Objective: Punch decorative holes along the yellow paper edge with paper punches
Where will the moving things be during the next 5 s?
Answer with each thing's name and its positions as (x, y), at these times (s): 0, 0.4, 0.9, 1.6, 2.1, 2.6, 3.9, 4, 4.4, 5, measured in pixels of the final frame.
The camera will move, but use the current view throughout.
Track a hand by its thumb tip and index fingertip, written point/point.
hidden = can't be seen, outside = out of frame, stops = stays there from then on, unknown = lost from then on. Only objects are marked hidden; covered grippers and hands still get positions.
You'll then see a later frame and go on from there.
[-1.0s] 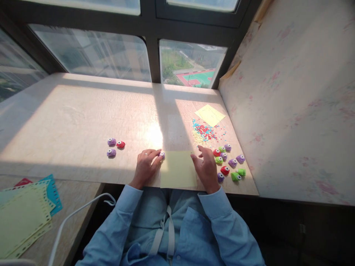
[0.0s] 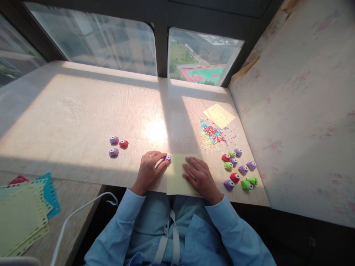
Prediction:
left hand: (167, 160)/(168, 157) (168, 160)/(169, 157) (168, 159)/(168, 156) (168, 160)/(168, 156) (159, 154)/(158, 150) (169, 150)/(153, 160) (174, 153)/(159, 160) (174, 154)/(160, 161) (175, 153)/(162, 161) (173, 154)/(166, 158)
right hand: (184, 174)/(182, 166) (185, 173)/(182, 165) (185, 173)/(182, 165) (185, 173)/(181, 164) (194, 167)/(191, 159) (198, 165)/(195, 160) (196, 165)/(192, 163) (195, 166)/(191, 164) stops

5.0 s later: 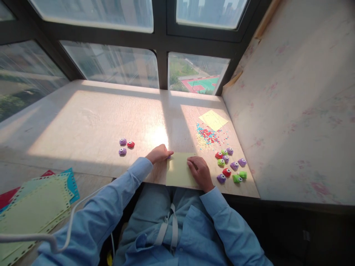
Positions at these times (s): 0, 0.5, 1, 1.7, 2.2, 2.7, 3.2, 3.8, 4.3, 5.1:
purple paper punch: (169, 156) (168, 155) (166, 156) (145, 146) (135, 151) stops
left hand: (172, 153)/(166, 155) (173, 153)/(166, 157) (171, 151)/(165, 151) (147, 149)/(148, 147) (136, 153)/(136, 151) (137, 155)/(132, 148) (167, 160)/(167, 154) (167, 154)/(168, 156) (174, 146)/(172, 147) (196, 142)/(192, 143)

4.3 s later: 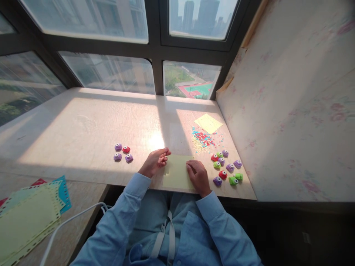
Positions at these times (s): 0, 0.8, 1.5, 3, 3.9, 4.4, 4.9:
purple paper punch: (217, 181) (217, 181) (217, 181) (202, 169) (199, 163) stops
left hand: (169, 150)/(168, 151) (191, 146)/(188, 146) (188, 147)/(187, 148) (187, 169)/(187, 165) stops
right hand: (189, 165)/(185, 165) (189, 165)/(185, 165) (190, 165)/(185, 164) (203, 171)/(200, 164) (199, 165)/(196, 158) (198, 165)/(195, 158) (199, 166)/(196, 164)

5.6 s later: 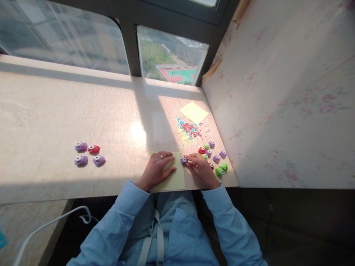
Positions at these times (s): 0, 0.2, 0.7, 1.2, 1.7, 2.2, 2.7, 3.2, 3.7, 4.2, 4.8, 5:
left hand: (175, 167)/(175, 160) (174, 167)/(175, 160) (174, 167)/(175, 159) (174, 167)/(175, 160) (174, 167)/(175, 160) (174, 167)/(175, 160) (174, 167)/(175, 161) (174, 168)/(173, 166) stops
right hand: (186, 162)/(181, 158) (184, 162)/(180, 157) (184, 161)/(181, 156) (185, 161)/(182, 158) (185, 161)/(182, 157) (185, 161)/(182, 157) (187, 157)/(187, 159) (180, 153)/(189, 163) (181, 154)/(188, 157) (181, 155)/(186, 156) (183, 153)/(184, 154) (184, 153)/(182, 157)

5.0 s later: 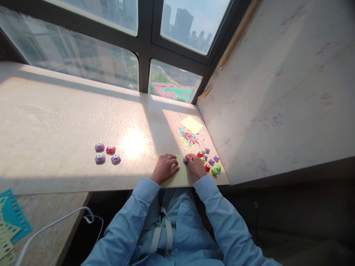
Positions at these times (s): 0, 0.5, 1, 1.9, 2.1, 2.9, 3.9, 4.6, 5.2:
purple paper punch: (186, 160) (193, 157) (198, 151) (184, 166) (179, 168) (152, 160) stops
left hand: (178, 168)/(177, 167) (178, 168)/(177, 166) (178, 167)/(176, 166) (183, 178)/(182, 165) (180, 176)/(179, 166) (153, 162)/(154, 157) (158, 166)/(155, 157) stops
right hand: (186, 156)/(184, 159) (191, 157)/(191, 158) (200, 149)/(195, 151) (183, 167)/(185, 166) (182, 170)/(181, 167) (186, 166)/(187, 159) (179, 170)/(182, 159) (184, 164)/(182, 164) (184, 162)/(183, 167)

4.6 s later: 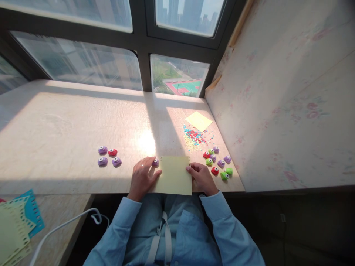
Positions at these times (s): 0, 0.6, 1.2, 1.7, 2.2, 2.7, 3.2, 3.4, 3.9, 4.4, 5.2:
right hand: (185, 167)/(184, 167) (187, 165)/(186, 170) (187, 165)/(186, 169) (187, 165)/(186, 170) (187, 165)/(186, 170) (187, 165)/(186, 169) (184, 164)/(184, 168) (186, 162)/(189, 157) (174, 177)/(172, 167) (175, 177)/(172, 167) (181, 171)/(181, 157)

